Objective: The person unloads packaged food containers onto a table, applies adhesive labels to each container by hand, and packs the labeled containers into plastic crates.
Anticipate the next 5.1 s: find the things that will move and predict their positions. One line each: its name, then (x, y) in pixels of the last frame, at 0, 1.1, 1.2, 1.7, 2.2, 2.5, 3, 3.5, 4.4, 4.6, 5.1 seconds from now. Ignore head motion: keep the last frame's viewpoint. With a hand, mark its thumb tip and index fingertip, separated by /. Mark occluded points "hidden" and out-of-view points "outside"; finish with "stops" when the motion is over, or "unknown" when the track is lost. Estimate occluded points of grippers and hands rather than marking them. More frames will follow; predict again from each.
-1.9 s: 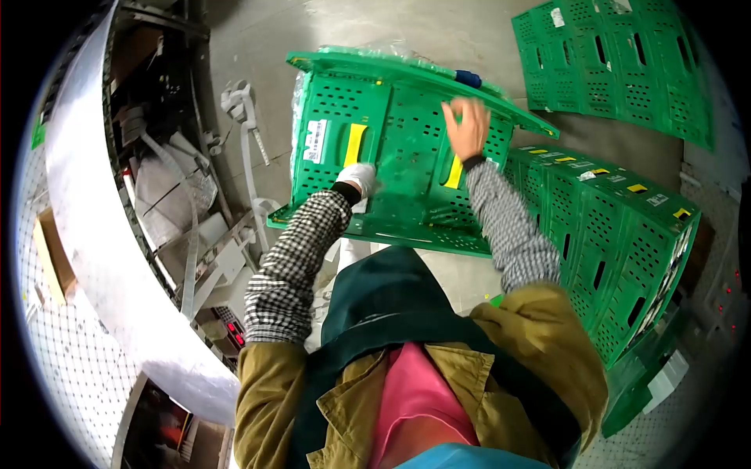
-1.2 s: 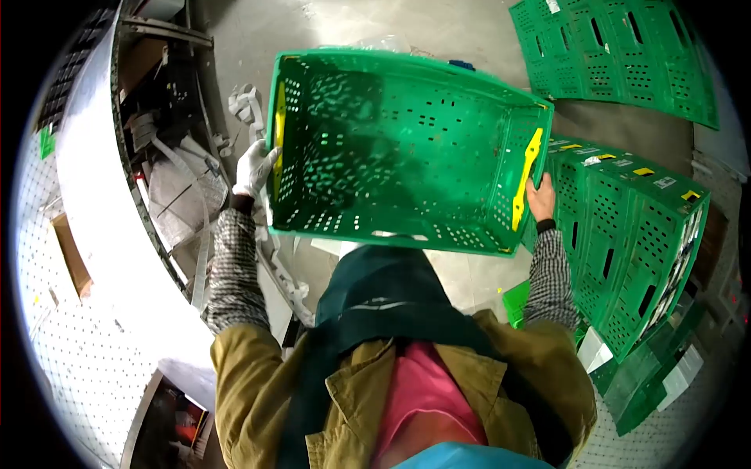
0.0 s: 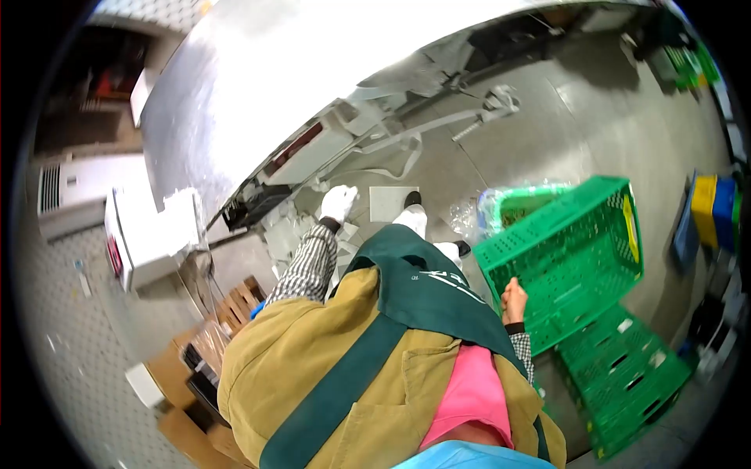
green folding crate: (566, 260) (588, 226) stops
sheet of small stickers: (182, 220) (166, 219) (165, 215) (254, 55) (299, 40) (293, 46) stops
left hand: (357, 191)/(354, 198) (181, 221)/(181, 227) (180, 219)/(182, 223) (267, 61)/(265, 61) (331, 18)/(307, 24) outside outside outside outside outside (598, 11)/(597, 18)
right hand: (515, 277)/(508, 290) (422, 123)/(425, 128) (411, 124)/(416, 130) (441, 110)/(443, 117) (611, 148)/(608, 153) (626, 92)/(620, 94) (657, 38)/(650, 39) unknown

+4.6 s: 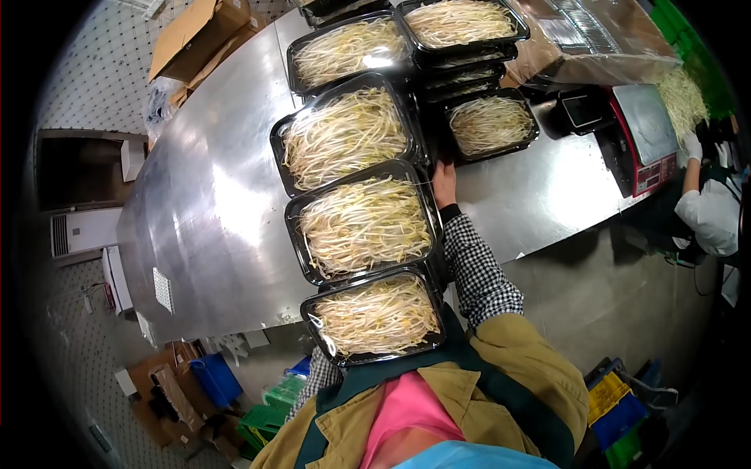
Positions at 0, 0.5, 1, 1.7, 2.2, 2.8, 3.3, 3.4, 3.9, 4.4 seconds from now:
large stack of bean sprout trays: (358, 199) (412, 177) (427, 168) (400, 171) (328, 202) (319, 204) stops
pair of bean sprout trays: hidden hidden hidden (434, 247) (362, 261) (313, 279) (201, 310) (204, 311) (219, 304) (215, 306)
pair of bean sprout trays: hidden hidden hidden (344, 87) (269, 119) (235, 142) (146, 207) (158, 215) (184, 242) (184, 242)
left hand: (343, 290)/(347, 292) (348, 330)/(353, 330) (353, 342)/(360, 341) (346, 334)/(352, 333) (344, 331)/(350, 330) (264, 275)/(260, 268) (178, 315)/(176, 299) (179, 311)/(179, 300) (197, 296)/(190, 289) (262, 272)/(250, 258)
right hand: (434, 157)/(433, 161) (462, 140)/(465, 132) (459, 146)/(460, 140) (411, 134)/(410, 128) (332, 134)/(331, 126) (253, 97)/(287, 79) (127, 170)/(131, 152) (148, 184)/(147, 171) (184, 213)/(186, 207) (275, 93)/(301, 87)

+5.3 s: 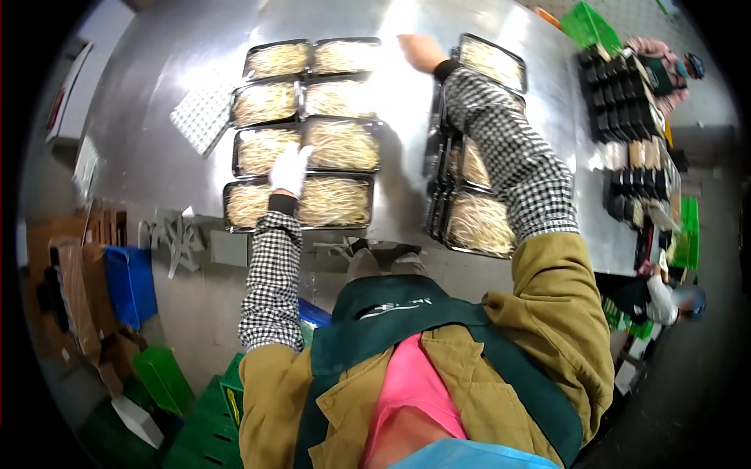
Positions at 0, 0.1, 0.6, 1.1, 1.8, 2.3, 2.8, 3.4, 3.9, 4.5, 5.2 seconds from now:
pair of bean sprout trays: (481, 197) (481, 197) (491, 193) (386, 208) (405, 177) (406, 176) (415, 178) (422, 178) stops
pair of bean sprout trays: (487, 80) (487, 80) (473, 62) (423, 65) (417, 73) (417, 73) (417, 73) (423, 73) (407, 73) stops
pair of bean sprout trays: hidden hidden hidden (474, 193) (488, 195) (552, 208) (536, 202) stops
pair of bean sprout trays: hidden hidden hidden hidden (487, 97) (487, 97) (487, 97) (541, 118) (530, 117) stops
pair of bean sprout trays: (632, 212) (632, 212) (632, 212) (632, 212) (632, 212) (632, 212) (632, 212) (632, 212) (632, 212) (616, 203) (585, 171)
left hand: (310, 150)/(298, 154) (323, 149)/(306, 149) (471, 164)/(456, 161) (352, 181)/(343, 183) (375, 149)/(365, 150) (380, 148)/(367, 150) (392, 143)/(379, 139) (428, 110)/(451, 92) (486, 147)/(493, 125) (605, 237)/(605, 223) (547, 253)/(545, 255)
right hand: (402, 45)/(407, 44) (471, 39)/(477, 39) (498, 37)/(504, 39) (453, 46)/(463, 47) (514, 158)/(522, 169) (569, 200)/(565, 204) (535, 113)/(534, 113) (561, 113)/(558, 117) (629, 209)/(628, 210) (626, 216)/(621, 214) (608, 188)/(603, 194)

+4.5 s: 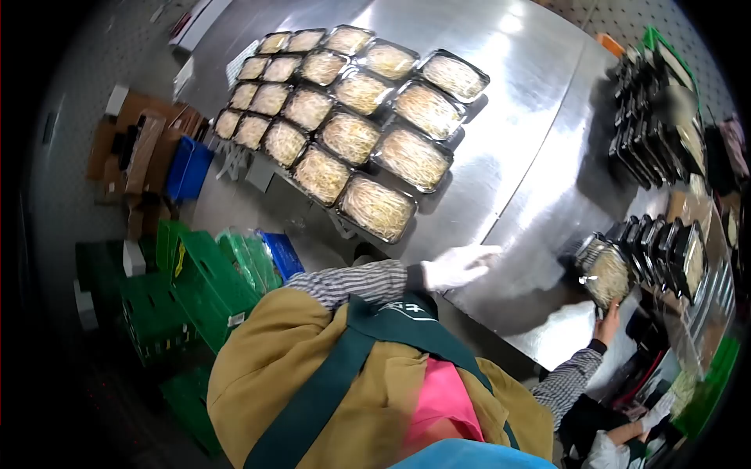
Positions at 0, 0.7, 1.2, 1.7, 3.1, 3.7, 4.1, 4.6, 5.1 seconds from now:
pair of bean sprout trays: (607, 274) (492, 166) (460, 230) stops
small stack of bean sprout trays: (667, 256) (667, 256) (667, 256) (668, 248) (562, 126) (482, 280) (405, 286) (378, 231) (300, 237)
left hand: (484, 267)/(497, 246) (377, 238)/(384, 244) (432, 258)/(435, 259) (693, 286)/(701, 228) (480, 67)/(497, 71) (420, 216)/(436, 205) (341, 220)/(365, 218) (328, 179)/(350, 184) (262, 200)/(280, 194)
right hand: (614, 299)/(612, 296) (531, 196)/(527, 210) (587, 269)/(582, 270) (637, 276)/(647, 265) (570, 166)/(578, 150) (512, 300)/(503, 279) (444, 307)/(431, 287) (410, 242)/(398, 229) (330, 240)/(332, 230)

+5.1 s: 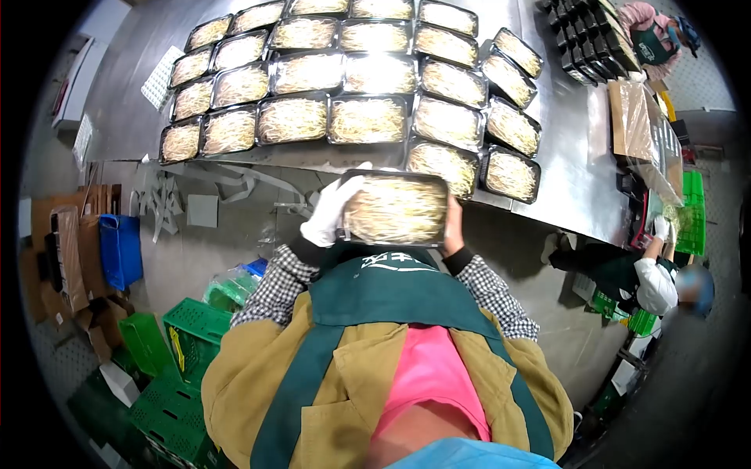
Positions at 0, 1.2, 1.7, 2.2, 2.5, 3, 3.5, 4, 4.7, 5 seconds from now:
small stack of bean sprout trays: (394, 209) (295, 183) (291, 153) (294, 139) stops
strip of white labels: hidden (145, 162) (145, 162) (145, 162) (149, 161) (191, 201) (452, 228) (483, 185) (448, 161) (464, 148)
left hand: (356, 176)/(362, 164) (262, 159)/(275, 152) (259, 136)/(261, 131) (143, 170)/(142, 171) (147, 156)/(150, 159) (174, 193)/(179, 193) (461, 221)/(463, 221) (492, 183)/(491, 180) (454, 148)/(455, 155) (475, 135)/(474, 141)
right hand: (447, 190)/(432, 183) (382, 172)/(378, 177) (302, 175)/(300, 193) (300, 155)/(290, 163) (294, 157)/(288, 170) (241, 176)/(247, 174) (502, 179)/(499, 180) (513, 175)/(515, 173) (519, 122)/(523, 121) (487, 130)/(483, 134)

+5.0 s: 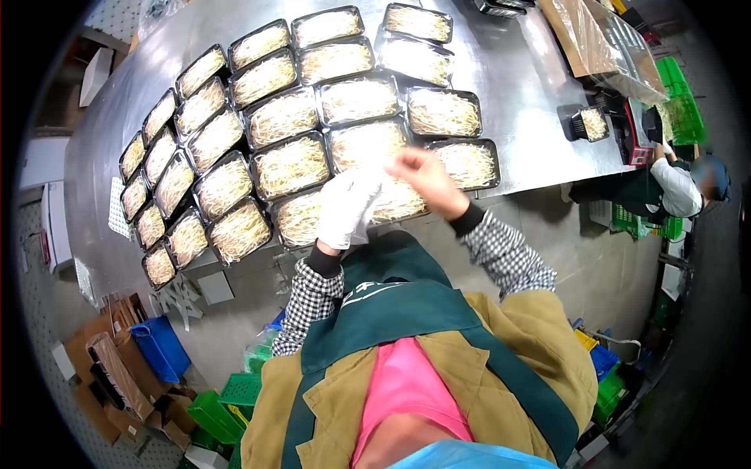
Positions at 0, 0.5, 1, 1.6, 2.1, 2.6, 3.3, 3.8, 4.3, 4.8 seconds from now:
strip of white labels: (368, 199) (370, 170) (376, 160) (336, 155) (313, 173) (328, 170) (334, 211) (342, 239) (337, 260) (339, 285)
left hand: (374, 180)/(378, 184) (367, 147)/(371, 147) (371, 132)/(371, 127) (322, 129)/(328, 132) (297, 155)/(301, 151) (317, 143)/(320, 136) (326, 183)/(333, 176) (337, 219)/(342, 223) (330, 254)/(334, 252) (333, 275)/(339, 272)
right hand: (392, 157)/(392, 161) (420, 46)/(426, 45) (409, 9)/(415, 13) (330, 82)/(328, 87) (306, 35)/(310, 35) (314, 56)/(324, 49) (338, 93)/(345, 86) (351, 169)/(354, 173) (346, 231)/(346, 234) (377, 196)/(386, 183)

